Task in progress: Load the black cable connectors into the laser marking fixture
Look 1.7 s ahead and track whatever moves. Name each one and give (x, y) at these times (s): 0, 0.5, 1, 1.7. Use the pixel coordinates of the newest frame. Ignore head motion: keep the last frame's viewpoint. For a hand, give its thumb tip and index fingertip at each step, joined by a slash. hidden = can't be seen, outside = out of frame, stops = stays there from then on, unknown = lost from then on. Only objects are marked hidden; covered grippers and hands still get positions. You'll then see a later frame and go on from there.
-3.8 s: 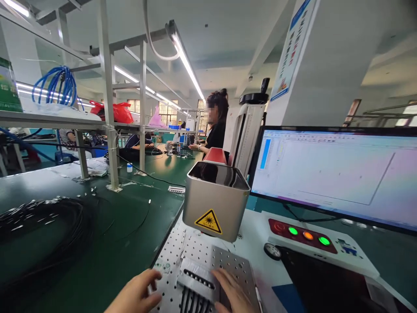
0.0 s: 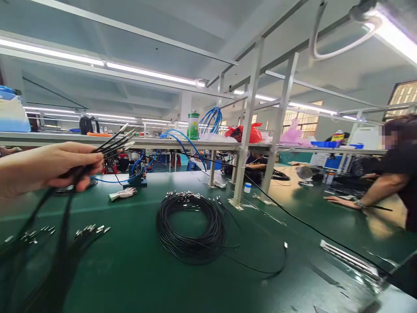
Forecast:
bunch of black cables with connectors: (81, 167) (87, 212) (90, 232) (90, 232)

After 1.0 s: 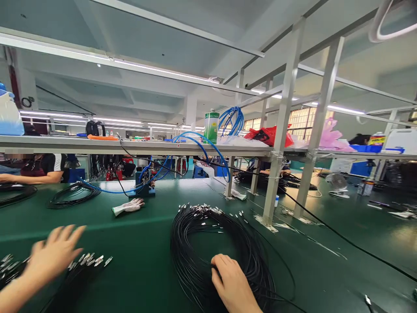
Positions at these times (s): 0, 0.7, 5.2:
left hand: (92, 241)/(100, 229) (200, 297)/(198, 267) unknown
right hand: (217, 266)/(210, 270) (224, 280)/(215, 275) unknown

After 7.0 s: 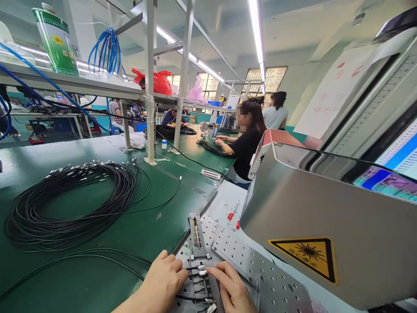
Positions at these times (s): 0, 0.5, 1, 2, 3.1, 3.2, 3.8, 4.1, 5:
bunch of black cables with connectors: (171, 276) (172, 276) (168, 279) (175, 277) (180, 276) (180, 277) (181, 282) (184, 282) (182, 277)
left hand: (182, 277)/(181, 282) (188, 283)/(189, 279) (184, 298)/(180, 297) (192, 295)/(196, 282) (192, 303)/(202, 286) (192, 306)/(200, 289) outside (186, 306)/(181, 310) outside/(203, 298)

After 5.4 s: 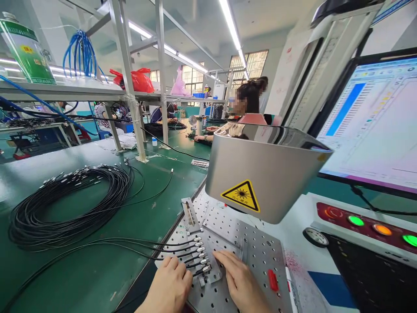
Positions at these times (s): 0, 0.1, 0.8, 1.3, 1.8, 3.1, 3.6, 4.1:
metal fixture with hinged lid: (202, 256) (202, 256) (202, 256) (204, 254) (205, 256) (221, 249) stops
bunch of black cables with connectors: (179, 253) (180, 253) (178, 251) (178, 250) (184, 268) (212, 271) (211, 265) (211, 265)
white and red marker pen: (291, 290) (291, 290) (291, 290) (291, 290) (291, 290) (307, 301) (234, 235) (239, 241)
left hand: (187, 282)/(184, 284) (188, 280)/(185, 281) (196, 279)/(199, 270) (203, 273)/(199, 269) (184, 235)/(191, 238) (199, 240)/(202, 248) stops
right hand: (231, 271)/(210, 252) (232, 272)/(209, 252) (227, 272)/(209, 270) (194, 207)/(190, 195) (203, 283)/(208, 268) (320, 304)/(308, 309) (221, 232)/(224, 239) (226, 236)/(233, 248)

